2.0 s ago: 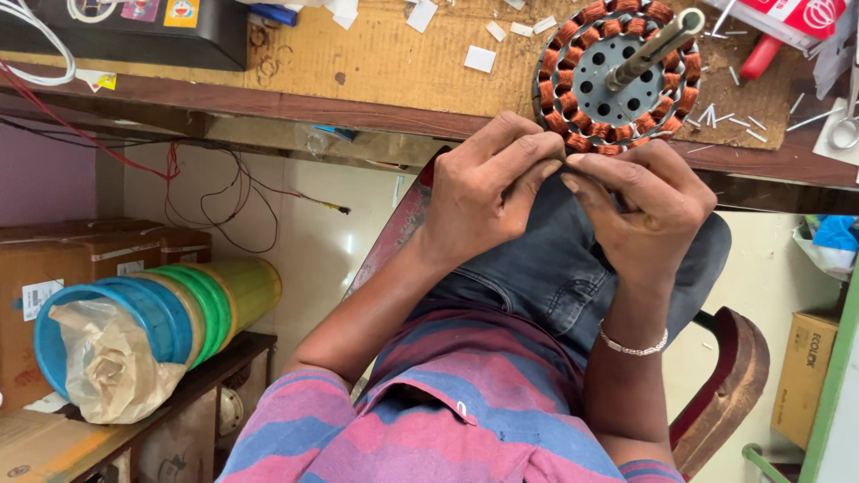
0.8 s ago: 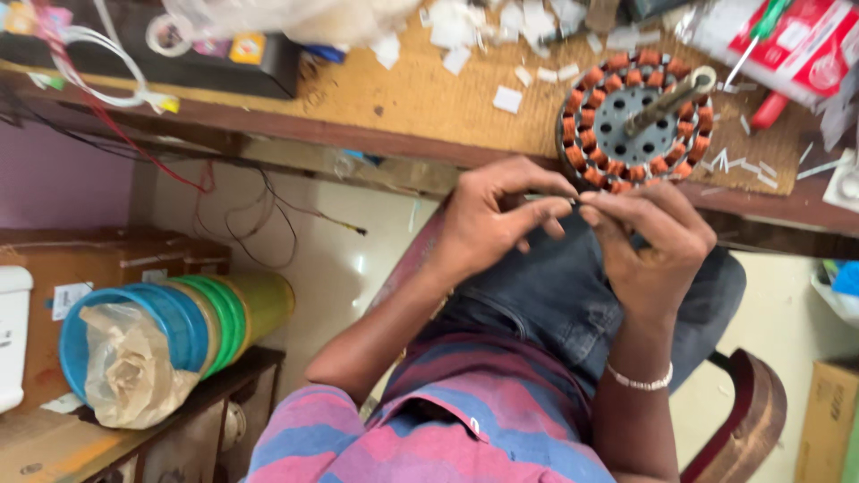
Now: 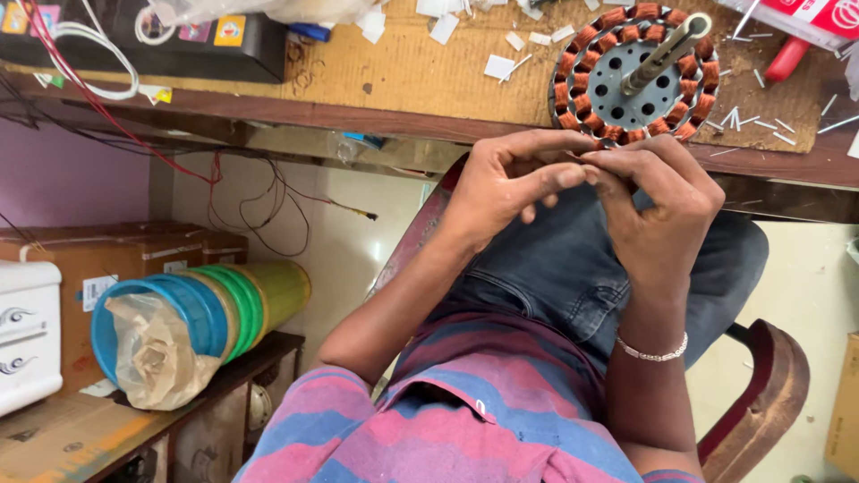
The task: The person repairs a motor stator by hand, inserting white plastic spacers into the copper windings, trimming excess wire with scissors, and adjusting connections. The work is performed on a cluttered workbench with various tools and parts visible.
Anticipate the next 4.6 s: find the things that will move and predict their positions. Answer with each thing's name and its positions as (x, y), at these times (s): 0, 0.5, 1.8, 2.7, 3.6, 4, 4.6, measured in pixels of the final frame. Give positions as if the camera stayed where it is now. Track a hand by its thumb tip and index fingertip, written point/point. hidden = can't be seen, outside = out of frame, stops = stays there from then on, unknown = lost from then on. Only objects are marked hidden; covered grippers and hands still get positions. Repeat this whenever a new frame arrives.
copper-wound motor stator with shaft: (634, 83) (634, 83) (638, 84) (634, 88) (612, 91) (583, 83) (580, 69)
left hand: (572, 169)/(582, 144) (549, 154)/(556, 143) (579, 164)/(582, 160) (517, 76)/(516, 59) (490, 34)/(490, 17) outside outside
right hand: (582, 164)/(598, 158) (573, 175)/(589, 161) (577, 167)/(603, 153) (602, 140)/(607, 153) (615, 145)/(620, 146) (616, 138)/(626, 147) (596, 143)/(610, 150)

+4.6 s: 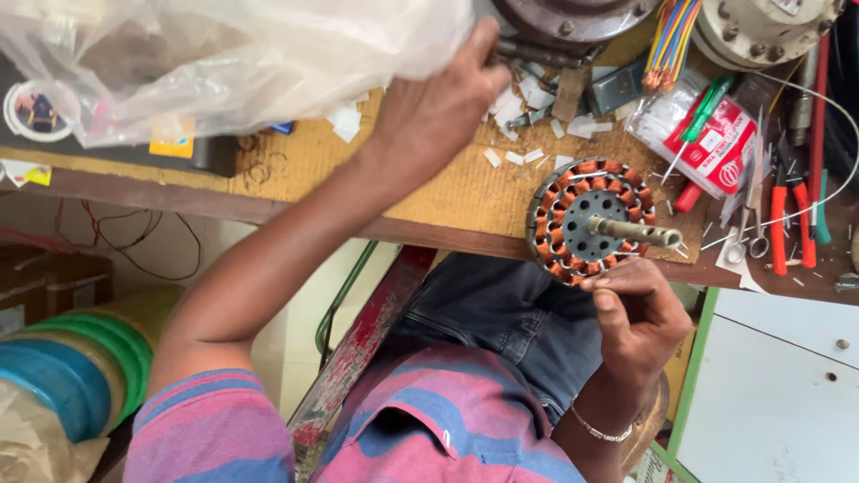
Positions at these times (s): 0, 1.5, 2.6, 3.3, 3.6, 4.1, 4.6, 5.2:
copper-wound motor stator with shaft: (593, 224) (613, 223) (605, 219) (599, 226) (608, 217) (603, 211) (613, 231) (599, 265)
thin white plastic sleeve: (593, 176) (593, 176) (593, 176) (593, 176) (593, 176) (593, 176) (572, 231) (547, 294)
left hand: (473, 83)/(483, 87) (514, 78)/(517, 62) (565, 257)/(581, 249) (562, 256)/(567, 239) (523, 207)/(528, 191) (571, 155)/(583, 113) (591, 191)/(636, 148) (539, 292)/(557, 290)
right hand: (600, 288)/(606, 286) (599, 283)/(609, 284) (600, 265)/(606, 270) (607, 273)/(614, 273) (635, 296)/(637, 289) (633, 278)/(636, 274) (623, 294)/(626, 294) (607, 314)/(611, 317)

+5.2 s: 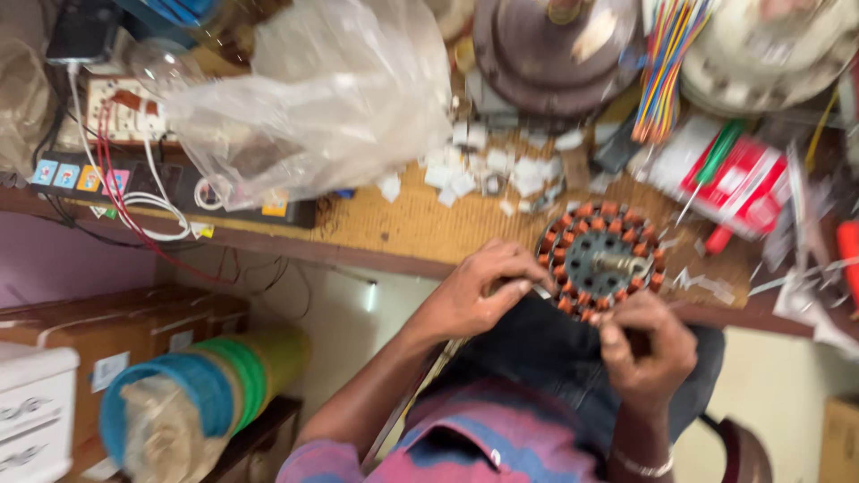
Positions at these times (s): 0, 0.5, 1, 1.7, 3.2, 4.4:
copper-wound motor stator with shaft: (600, 262) (611, 217) (613, 219) (612, 222) (608, 228) (606, 246)
thin white plastic sleeve: (542, 291) (567, 255) (576, 261) (579, 265) hidden (594, 289)
left hand: (528, 289)/(548, 287) (559, 253)/(565, 240) (567, 262)/(572, 248) (567, 265)/(575, 252) (572, 272)/(575, 256) (566, 294)/(561, 282)
right hand: (607, 313)/(616, 317) (613, 275)/(620, 275) (606, 278)/(613, 275) (605, 279)/(609, 274) (588, 276)/(605, 268) (596, 296)/(619, 278)

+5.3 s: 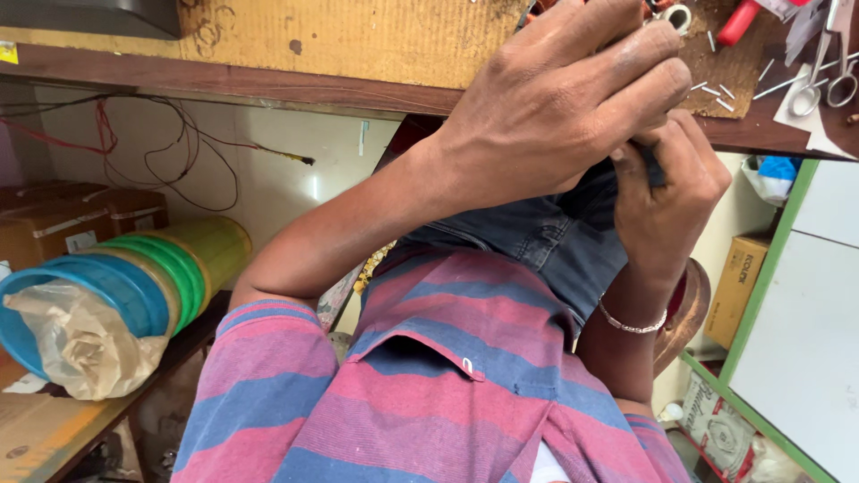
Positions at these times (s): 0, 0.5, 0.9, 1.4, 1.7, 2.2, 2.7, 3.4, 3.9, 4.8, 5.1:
copper-wound motor stator with shaft: (631, 20) (597, 53) (611, 45) (622, 37) (624, 38) (627, 22) (652, 37) (626, 42) (591, 45) (589, 37) (604, 37)
thin white plastic sleeve: (604, 99) (617, 86) (617, 86) (617, 86) (628, 82) (647, 76) (661, 85) (657, 87) (628, 121) (624, 125) (636, 113)
left hand: (631, 118)/(661, 72) (569, 72)/(564, 44) (539, 72)/(536, 58) (556, 57)/(559, 43) (548, 79)/(558, 63) (647, 138)/(656, 107) (641, 153)/(660, 133) (522, 82)/(530, 60) (502, 67)/(511, 56) (511, 104)/(521, 90) (549, 132)/(563, 119)
right hand: (609, 133)/(628, 138) (649, 127)/(657, 122) (675, 109)/(682, 85) (653, 81)/(669, 48) (601, 98)/(618, 68) (699, 69)/(704, 73) (655, 101)/(673, 97) (663, 91)/(685, 73) (619, 97)/(635, 87) (712, 142)/(685, 112) (606, 121)/(647, 88)

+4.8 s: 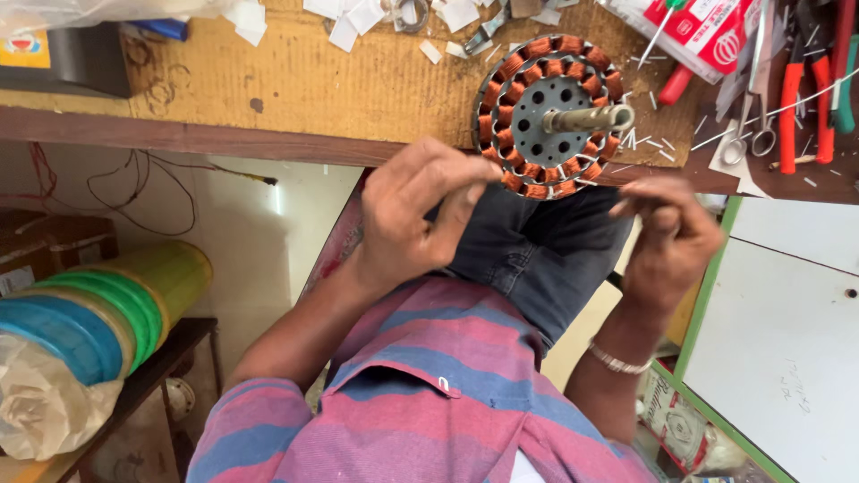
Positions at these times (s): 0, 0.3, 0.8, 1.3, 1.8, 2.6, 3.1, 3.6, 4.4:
copper-wound motor stator with shaft: (549, 119) (562, 120) (595, 118) (619, 108) (624, 98) (611, 107) (597, 115) (592, 114) (590, 106)
thin white plastic sleeve: (587, 182) (597, 172) (615, 153) (624, 158) (621, 163) hidden hidden hidden hidden
left hand: (480, 175)/(488, 167) (516, 205)/(528, 198) (600, 204)/(626, 171) (627, 178)/(638, 150) (625, 171)/(634, 151) (623, 166)/(625, 155) (610, 174)/(622, 161) (591, 175)/(623, 159) (592, 174)/(620, 157)
right hand: (665, 204)/(641, 170) (569, 180)/(606, 148) (646, 145)/(653, 158) (659, 148)/(639, 166) (661, 143)/(634, 161) (687, 211)/(678, 192) (614, 177)/(640, 167) (662, 158)/(626, 163) (656, 158)/(621, 173)

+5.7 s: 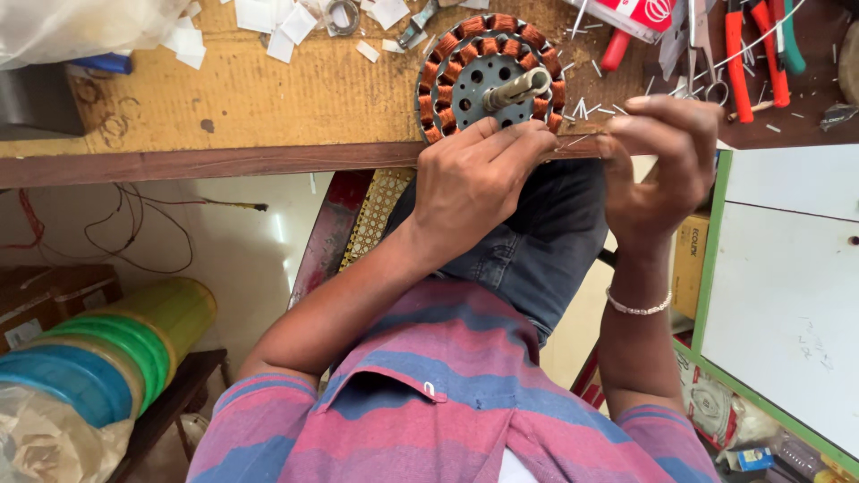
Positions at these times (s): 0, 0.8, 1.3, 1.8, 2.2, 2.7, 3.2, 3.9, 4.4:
copper-wound motor stator with shaft: (490, 90) (492, 95) (490, 90) (503, 97) (514, 98) (511, 110) (511, 106) stops
left hand: (537, 151)/(546, 137) (536, 156)/(548, 139) (528, 163)/(545, 138) (534, 160)/(557, 142) (547, 166)/(568, 150) (548, 172)/(563, 157) (550, 173)/(560, 158) (558, 172)/(571, 158) (550, 172)/(570, 159)
right hand: (607, 124)/(610, 123) (578, 134)/(606, 130) (585, 144)/(563, 162) (563, 158)/(583, 148) (591, 145)/(565, 156) (562, 166)/(574, 157) (607, 150)/(624, 124) (613, 153)/(620, 121) (581, 151)/(571, 157)

